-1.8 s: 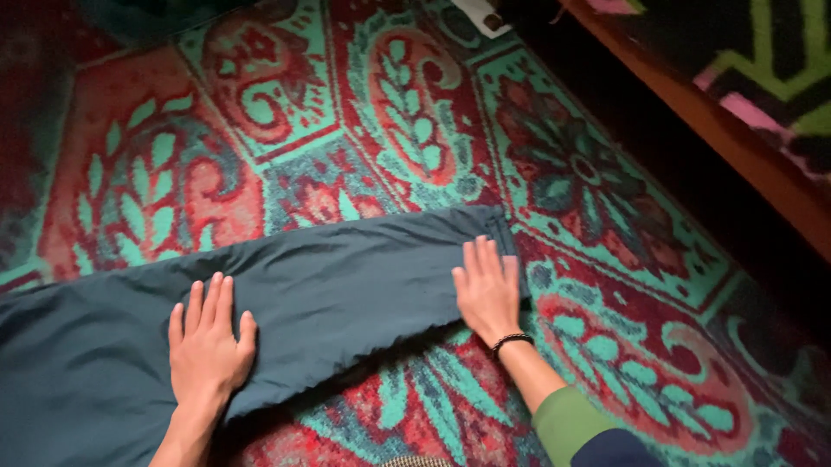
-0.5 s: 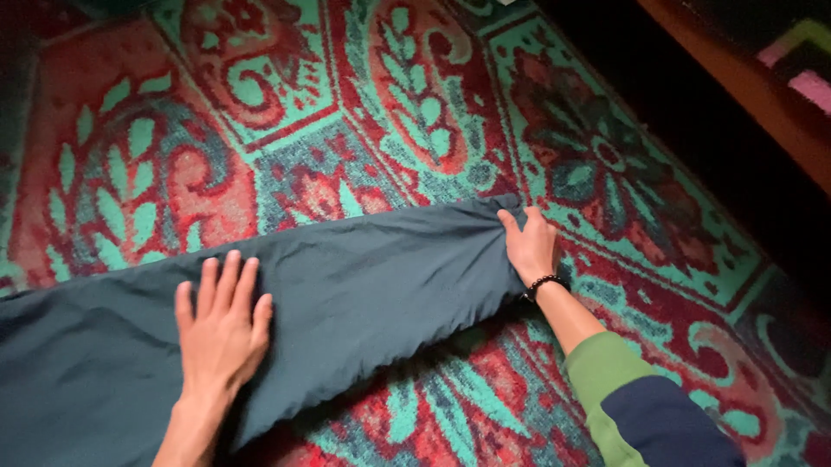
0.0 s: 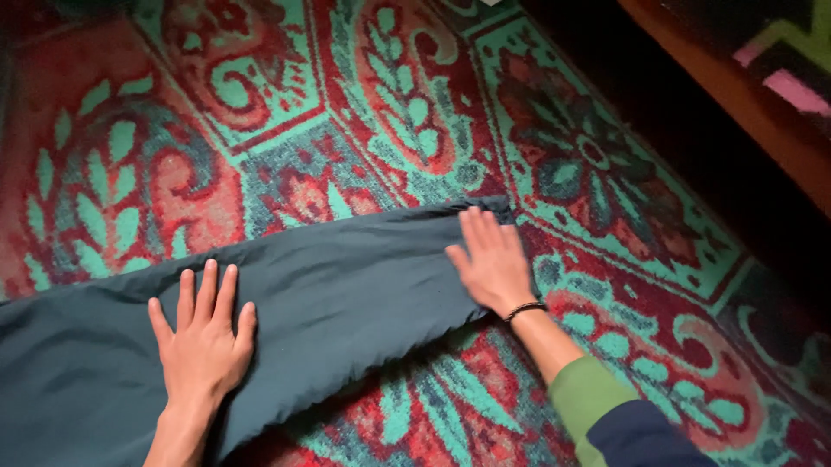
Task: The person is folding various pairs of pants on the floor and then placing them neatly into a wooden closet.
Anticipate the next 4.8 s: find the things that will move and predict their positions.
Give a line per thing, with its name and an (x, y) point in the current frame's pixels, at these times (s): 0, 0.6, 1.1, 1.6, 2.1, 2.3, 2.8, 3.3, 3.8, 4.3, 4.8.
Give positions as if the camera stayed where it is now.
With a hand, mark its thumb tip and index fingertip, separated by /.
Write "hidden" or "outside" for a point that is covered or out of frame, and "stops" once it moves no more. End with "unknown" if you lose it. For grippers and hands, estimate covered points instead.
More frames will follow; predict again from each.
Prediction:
slate blue pants: (182, 344) (198, 351) (161, 370) (161, 370) (161, 370) (161, 370) (161, 370) (161, 370) (177, 372) (73, 432) (73, 420)
left hand: (250, 308)/(231, 267) (300, 307)/(281, 265) (310, 309)/(287, 267) (305, 304)/(285, 265) outside (112, 385)/(94, 346) outside (281, 323)/(262, 283) (284, 327)/(264, 290) (350, 284)/(362, 262) (317, 300)/(292, 283)
right hand: (448, 246)/(464, 210) (499, 282)/(529, 277) (470, 252)/(477, 229) (464, 236)/(482, 213) (267, 315)/(267, 268) (271, 313)/(268, 269) (273, 313)/(274, 268) (347, 267)/(339, 241) (505, 265)/(535, 256) (425, 274)/(440, 243) (325, 371)/(311, 347)

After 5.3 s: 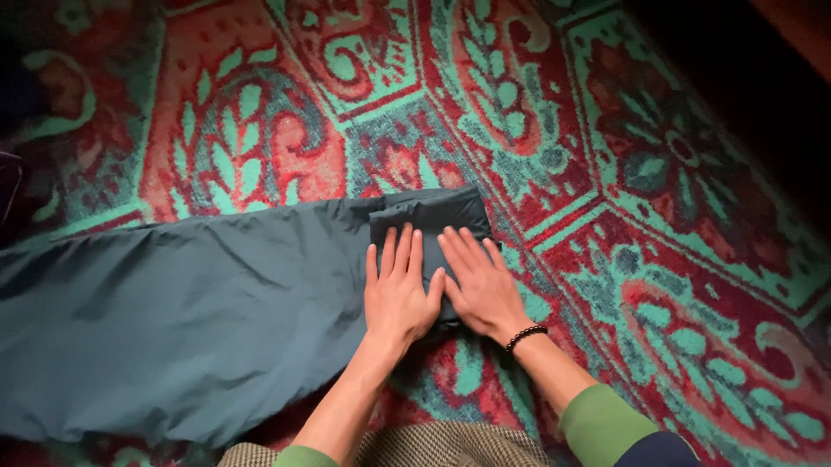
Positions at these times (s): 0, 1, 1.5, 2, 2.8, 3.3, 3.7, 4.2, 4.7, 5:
slate blue pants: (247, 311) (247, 311) (247, 311) (246, 305) (333, 300) (333, 312) (333, 282) (267, 281) (263, 282) (258, 295)
left hand: (440, 274)/(418, 233) (431, 280)/(410, 237) (451, 280)/(451, 240) (430, 284)/(416, 246) (462, 380)/(477, 303) (333, 406)/(350, 394) (321, 323)/(325, 323) (321, 300)/(315, 303) (298, 292)/(304, 293) (347, 281)/(350, 256)
right hand: (451, 271)/(447, 235) (487, 266)/(498, 244) (465, 288)/(475, 251) (464, 271)/(502, 240) (563, 224)/(579, 205) (546, 235)/(556, 202) (564, 236)/(558, 209) (350, 281)/(368, 215) (308, 296)/(322, 261) (358, 329)/(330, 302)

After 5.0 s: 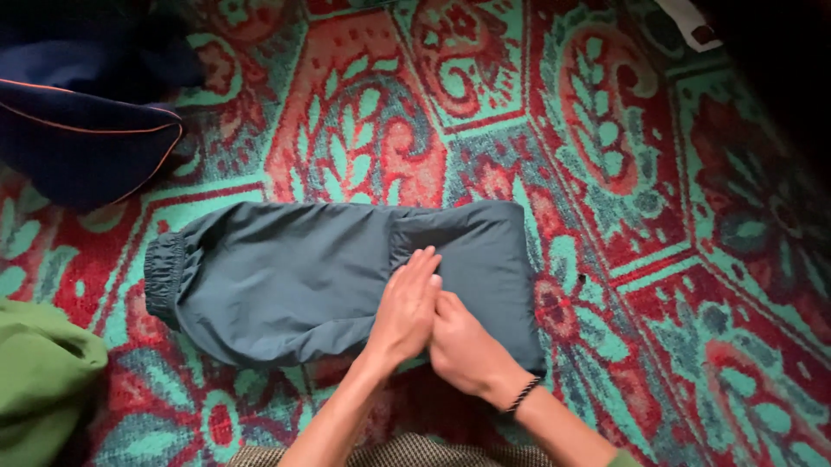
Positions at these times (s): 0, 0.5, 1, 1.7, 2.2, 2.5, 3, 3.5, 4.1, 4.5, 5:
slate blue pants: (351, 279) (343, 279) (343, 279) (366, 278) (367, 278) (359, 278) (434, 282) (493, 281) (489, 279) (495, 284) (522, 283)
left hand: (438, 282)/(439, 259) (442, 297)/(422, 253) (438, 299)/(422, 253) (227, 294)/(163, 300) (207, 280)/(191, 294) (241, 280)/(198, 285) (436, 315)/(407, 306) (478, 339)/(472, 292) (480, 314)/(474, 274) (485, 319)/(474, 278) (378, 261)/(388, 237)
right hand: (437, 330)/(416, 299) (489, 261)/(506, 228) (474, 292)/(476, 258) (375, 324)/(431, 289) (415, 310)/(428, 305) (428, 303)/(434, 301) (467, 290)/(461, 285) (602, 273)/(597, 263) (642, 277)/(642, 255) (657, 302)/(679, 283) (447, 292)/(438, 258)

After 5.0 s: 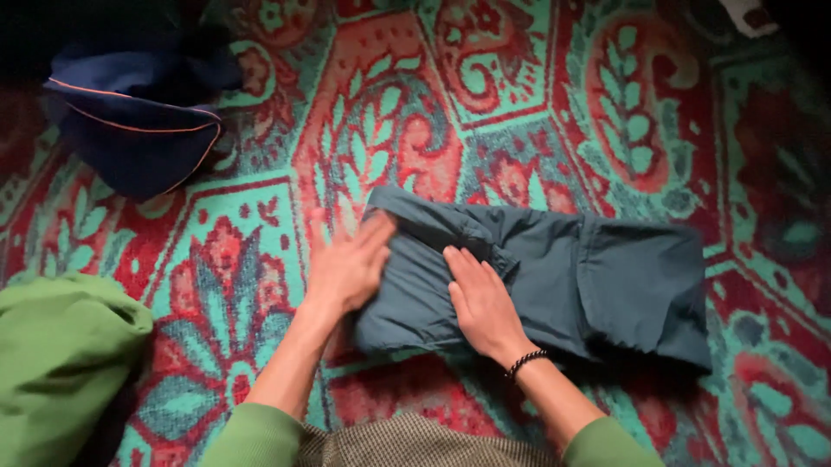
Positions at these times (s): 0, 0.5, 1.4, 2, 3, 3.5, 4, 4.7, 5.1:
slate blue pants: (532, 279) (532, 279) (513, 278) (452, 259) (432, 269) (432, 269) (432, 269) (426, 191) (439, 231)
left hand: (389, 253)/(401, 231) (367, 258)/(344, 235) (463, 305)/(450, 260) (354, 244)/(402, 224) (421, 256)/(422, 210) (423, 259)/(398, 213) (422, 259)/(387, 214) (396, 268)/(383, 166) (432, 320)/(448, 279)
right hand: (455, 286)/(448, 253) (457, 288)/(451, 253) (667, 307)/(717, 317) (394, 295)/(420, 259) (427, 300)/(430, 256) (417, 256)/(409, 217) (442, 293)/(441, 254) (509, 214)/(468, 214) (504, 251)/(494, 262)

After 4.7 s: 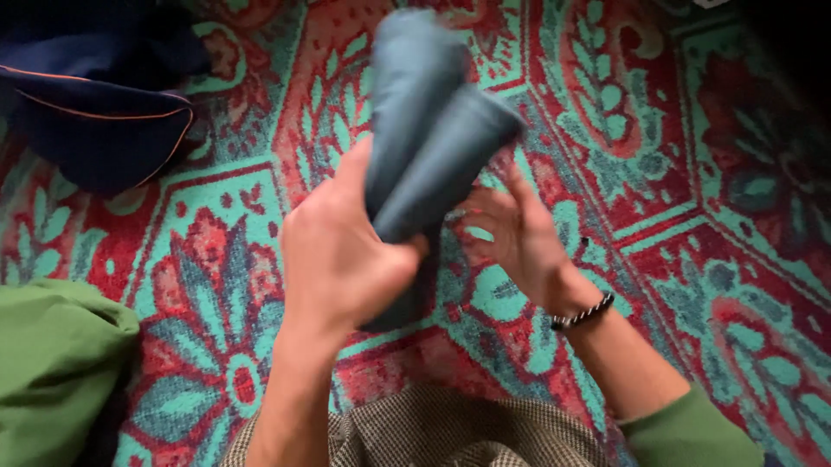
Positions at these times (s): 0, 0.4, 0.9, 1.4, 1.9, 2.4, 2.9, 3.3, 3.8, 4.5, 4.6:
slate blue pants: (422, 162) (427, 209) (420, 219) (420, 219) (420, 224) (419, 217) outside hidden hidden hidden hidden
left hand: (399, 238)/(379, 137) (428, 297)/(440, 255) (421, 179)/(417, 149) (389, 181)/(375, 159) (385, 218)/(361, 237) (358, 215)/(362, 228) outside unknown
right hand: (504, 179)/(461, 186) (495, 221)/(483, 236) (430, 185)/(427, 152) (453, 200)/(446, 172) (485, 233)/(506, 233) (478, 195)/(463, 209) outside unknown

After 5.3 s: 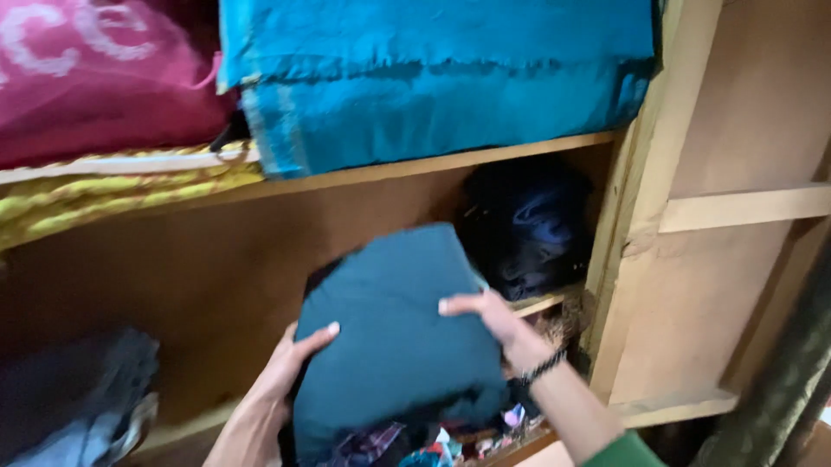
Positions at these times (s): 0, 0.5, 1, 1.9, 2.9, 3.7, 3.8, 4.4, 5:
slate blue pants: (392, 337) (427, 264) (438, 269) (438, 269) hidden hidden hidden hidden hidden
left hand: (337, 326)/(324, 321) (379, 263)/(352, 248) (437, 252)/(429, 235) (446, 266)/(425, 255) outside outside outside outside outside
right hand: (442, 308)/(435, 290) (469, 231)/(474, 224) (438, 239)/(437, 230) (452, 262)/(450, 255) outside outside outside outside outside

